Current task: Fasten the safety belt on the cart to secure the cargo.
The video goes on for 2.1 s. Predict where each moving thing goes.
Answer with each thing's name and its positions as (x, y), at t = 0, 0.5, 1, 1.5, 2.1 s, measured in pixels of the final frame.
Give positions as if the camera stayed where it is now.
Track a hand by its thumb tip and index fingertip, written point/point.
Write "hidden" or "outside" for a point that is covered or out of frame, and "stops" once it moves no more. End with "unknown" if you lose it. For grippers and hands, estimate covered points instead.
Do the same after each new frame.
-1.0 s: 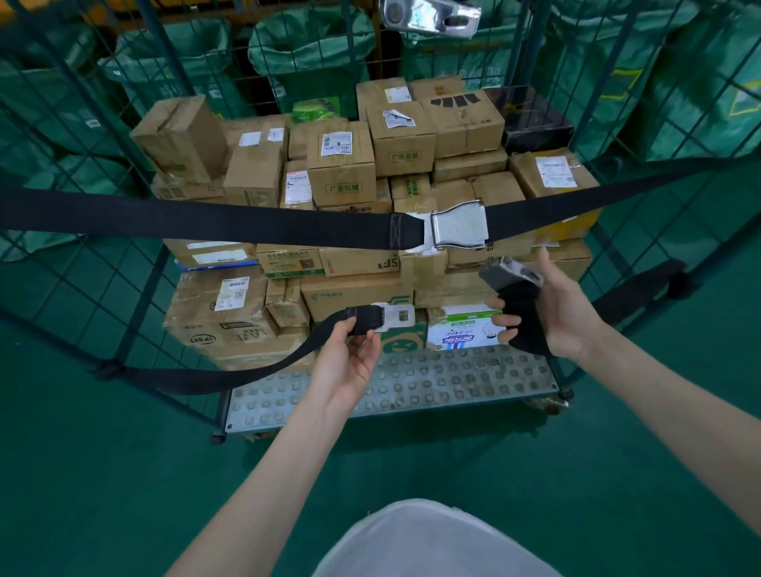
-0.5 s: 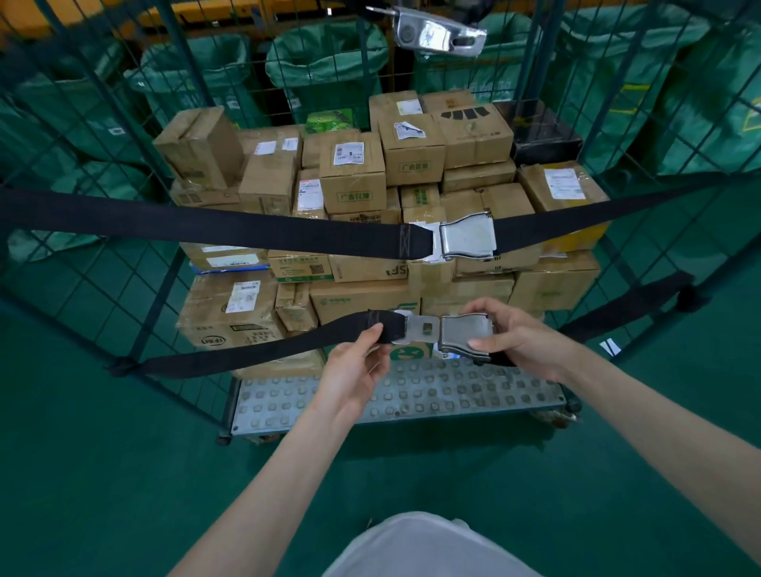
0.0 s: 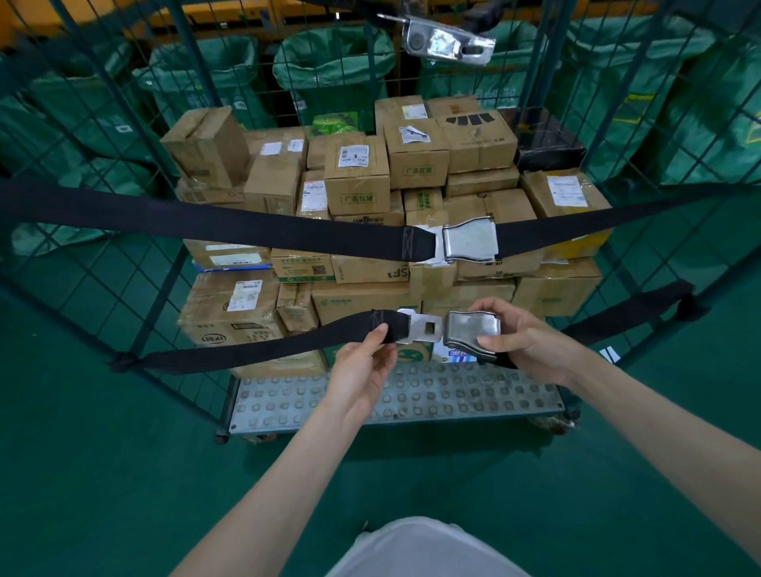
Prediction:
black belt strap with metal tongue: (295, 344) (301, 336) (294, 342) (290, 365) (290, 365)
black belt strap with silver buckle: (487, 332) (484, 327) (459, 327) (458, 386) (449, 344)
left hand: (389, 329)/(387, 334) (390, 328)/(392, 333) (395, 329)/(400, 343) (371, 379)/(382, 385) (363, 322)/(378, 327)
right hand: (480, 356)/(463, 321) (474, 345)/(460, 316) (439, 343)/(438, 318) (463, 387)/(454, 384) (454, 330)/(447, 326)

